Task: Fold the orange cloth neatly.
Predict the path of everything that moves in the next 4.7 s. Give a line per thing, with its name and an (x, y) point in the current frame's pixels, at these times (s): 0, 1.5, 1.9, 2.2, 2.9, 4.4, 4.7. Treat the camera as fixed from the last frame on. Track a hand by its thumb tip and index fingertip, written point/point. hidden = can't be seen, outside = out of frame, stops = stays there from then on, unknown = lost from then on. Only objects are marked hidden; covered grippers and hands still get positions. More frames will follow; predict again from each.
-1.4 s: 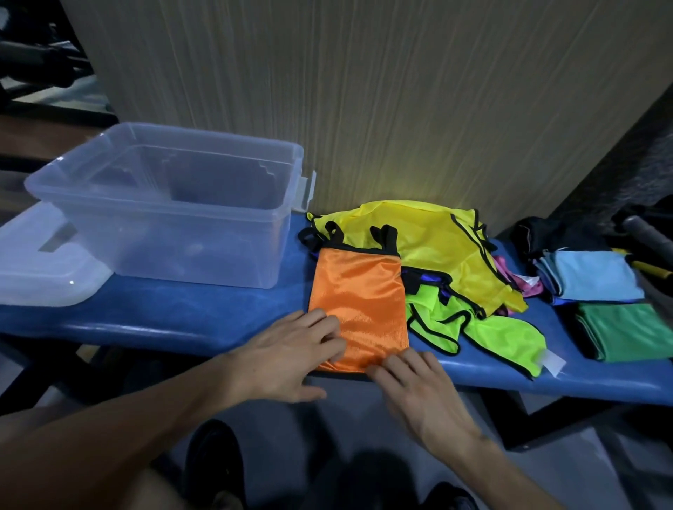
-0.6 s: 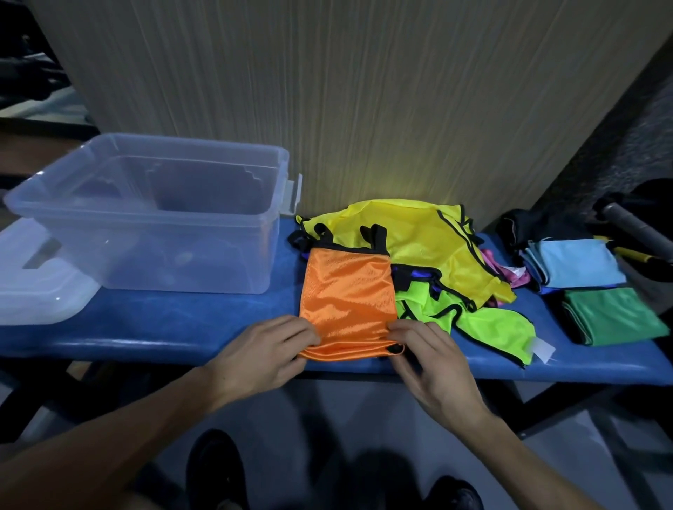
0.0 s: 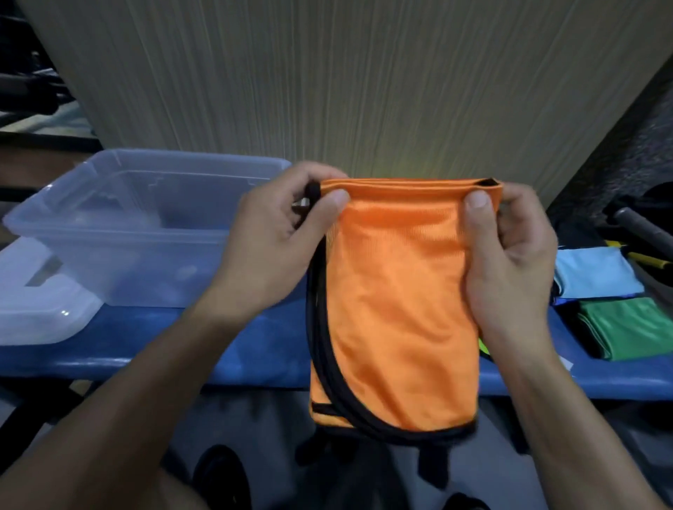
orange cloth bib: (397, 310) (377, 294) (380, 294) (382, 294) (376, 300) (374, 311) (373, 307)
left hand: (342, 193)/(350, 189) (388, 354)/(407, 338) (394, 345)/(415, 334) (390, 352)/(387, 356) (344, 399)/(324, 358) (337, 329)/(340, 318) (349, 361)/(350, 328)
right hand: (478, 195)/(471, 210) (422, 405)/(408, 362) (421, 368)/(413, 358) (411, 346)/(410, 345) (402, 335)/(397, 332) (396, 383)/(375, 340) (404, 374)/(383, 342)

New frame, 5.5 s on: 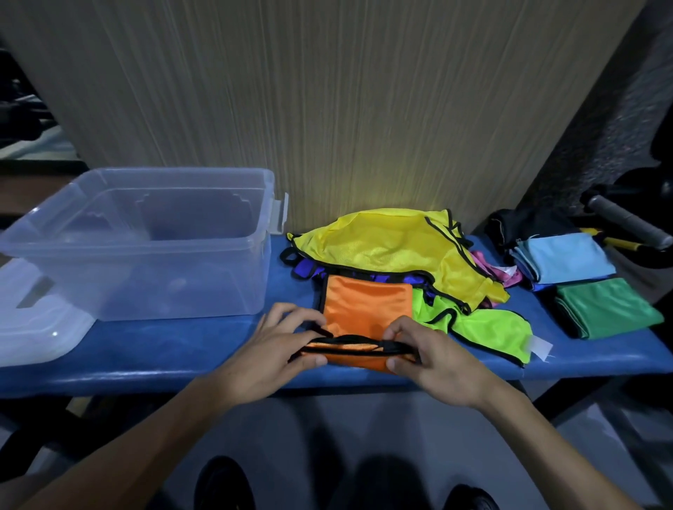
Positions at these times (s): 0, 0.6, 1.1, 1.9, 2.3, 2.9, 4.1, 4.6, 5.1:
orange cloth bib: (366, 321) (364, 321) (362, 337) (375, 324) (363, 342) (362, 339) (366, 330) (441, 300) (619, 278)
left hand: (326, 356)/(331, 343) (325, 349)/(327, 338) (329, 312)/(300, 339) (335, 312)/(327, 332) (329, 322)/(308, 351) (328, 307)/(318, 318) (320, 355)/(346, 311) (373, 317)/(377, 290) (525, 288)/(522, 260)
right hand: (387, 361)/(389, 347) (385, 359)/(386, 346) (389, 340)/(389, 345) (394, 323)/(394, 327) (392, 326)/(393, 328) (396, 319)/(394, 322) (394, 346)/(378, 311) (451, 292)/(445, 297) (588, 317)/(586, 288)

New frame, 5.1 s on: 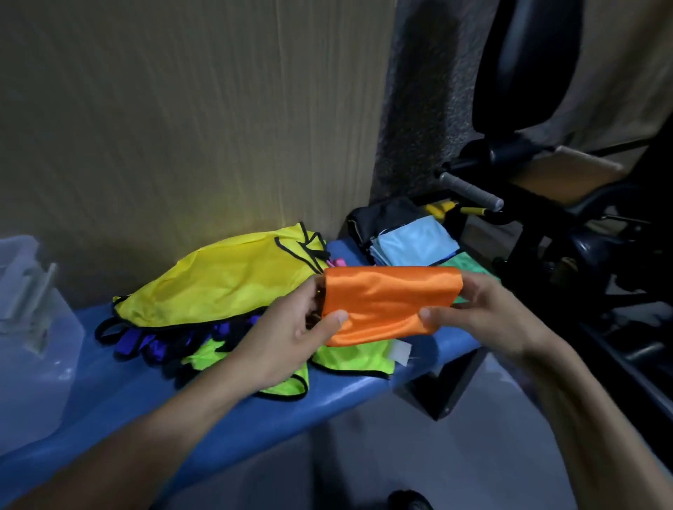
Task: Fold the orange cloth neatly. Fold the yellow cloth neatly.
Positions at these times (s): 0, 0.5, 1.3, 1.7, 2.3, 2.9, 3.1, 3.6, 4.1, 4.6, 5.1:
orange cloth bib: (389, 304) (477, 274) (463, 279) (454, 270) (440, 282) (458, 279) stops
left hand: (348, 312)/(347, 277) (418, 276)/(454, 271) (441, 288)/(445, 275) (454, 301)/(446, 283) (447, 299)/(443, 286) (355, 305)/(356, 280) (336, 333)/(322, 296) (293, 272)/(291, 289) (74, 238)/(96, 235) (78, 238)/(101, 243) (121, 278)/(138, 231)
right hand: (422, 318)/(415, 287) (515, 257)/(496, 260) (470, 252)/(484, 261) (470, 253)/(481, 246) (454, 257)/(461, 240) (448, 253)/(466, 233) (396, 259)/(404, 238) (338, 302)/(333, 261) (317, 307)/(327, 273) (316, 263)/(305, 264) (186, 305)/(173, 286)

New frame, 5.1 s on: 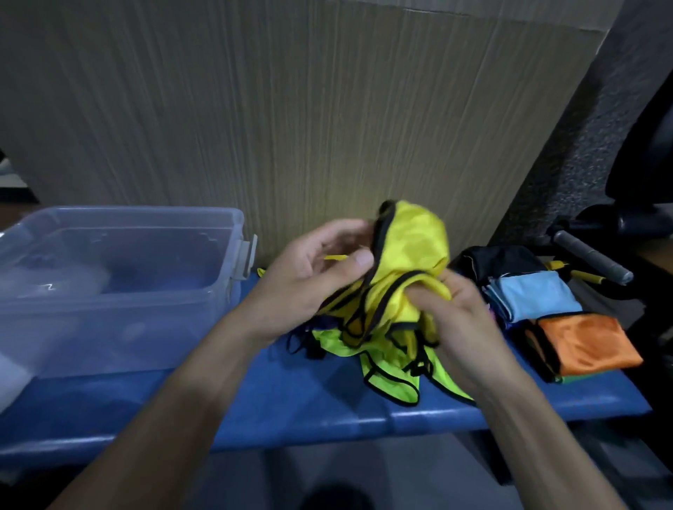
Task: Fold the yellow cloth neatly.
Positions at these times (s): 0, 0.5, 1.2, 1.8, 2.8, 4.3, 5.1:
yellow cloth bib: (391, 276) (441, 270) (355, 332) (360, 361) (374, 324) (344, 352) (324, 305)
left hand: (372, 263)/(379, 231) (308, 295)/(313, 292) (310, 259)/(314, 256) (375, 301)/(352, 290) (301, 231)/(302, 246) (340, 281)/(334, 279) (220, 150)/(215, 150)
right hand: (396, 295)/(390, 278) (509, 212)/(481, 197) (321, 356)/(344, 312) (368, 287)/(372, 289) (454, 247)/(448, 246) (342, 329)/(360, 323) (331, 379)/(370, 396)

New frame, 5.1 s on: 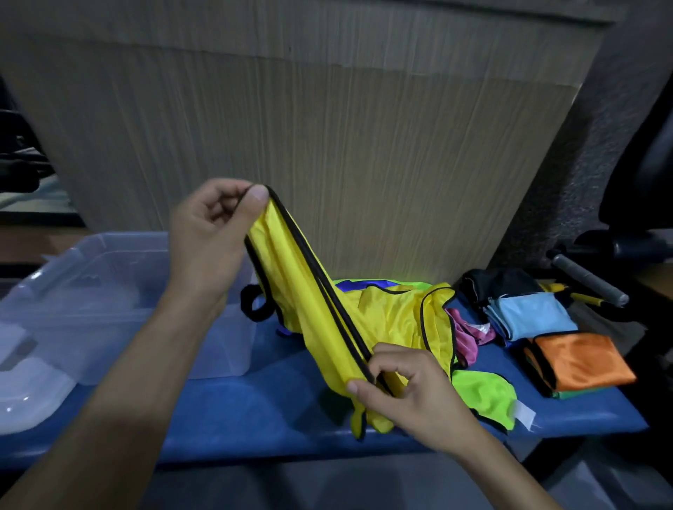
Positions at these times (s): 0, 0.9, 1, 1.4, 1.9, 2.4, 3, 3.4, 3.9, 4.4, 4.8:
yellow cloth bib: (336, 321) (334, 358) (337, 369) (315, 391) (284, 387) (298, 390) (331, 380) (309, 474) (332, 486) (398, 425) (386, 442)
left hand: (262, 190)/(259, 192) (140, 172)/(156, 131) (149, 209)/(156, 183) (151, 248)/(149, 238) (111, 223)/(84, 240) (113, 214)/(158, 216) (134, 188)/(179, 219) (326, 287)/(330, 302) (318, 306)/(351, 303) (315, 378)/(307, 360) (350, 395)/(338, 325)
right hand: (348, 381)/(381, 396) (637, 115)/(598, 151) (571, 176)/(558, 188) (509, 227)/(502, 225) (475, 257)/(482, 261) (488, 277)/(486, 267) (524, 208)/(516, 198) (333, 289)/(340, 284) (333, 307)/(341, 271) (429, 233)/(413, 195) (424, 226)/(406, 184)

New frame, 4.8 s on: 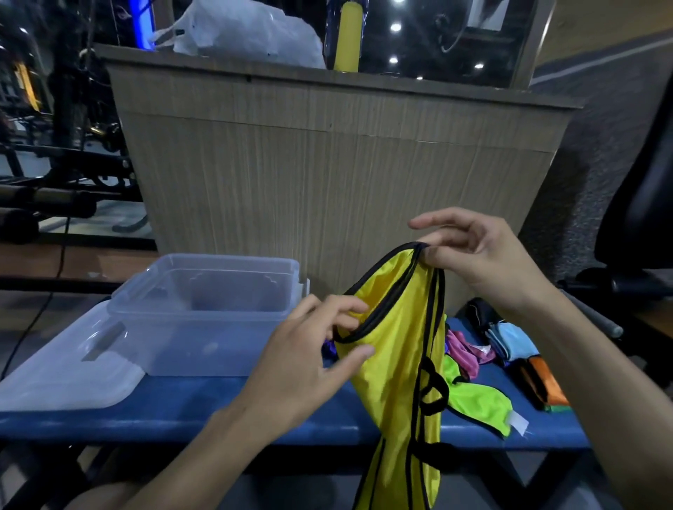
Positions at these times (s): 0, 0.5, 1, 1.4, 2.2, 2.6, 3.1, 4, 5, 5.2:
yellow cloth bib: (400, 389) (394, 382) (401, 375) (352, 379) (387, 363) (347, 367) (438, 411) (395, 355) (410, 366) (407, 364)
left hand: (378, 354)/(371, 312) (355, 332)/(345, 308) (352, 332)/(347, 332) (332, 263)/(320, 255) (317, 228)/(328, 218) (342, 194)/(325, 199) (486, 291)/(499, 280) (298, 343)/(299, 347) (405, 371)/(404, 373) (428, 358)/(431, 358)
right hand: (426, 255)/(414, 228) (432, 249)/(420, 223) (437, 251)/(426, 229) (426, 277)/(410, 258) (440, 234)/(423, 215) (437, 260)/(424, 238) (562, 357)/(563, 347) (310, 311)/(312, 307) (513, 339)/(522, 341) (512, 331)/(517, 331)

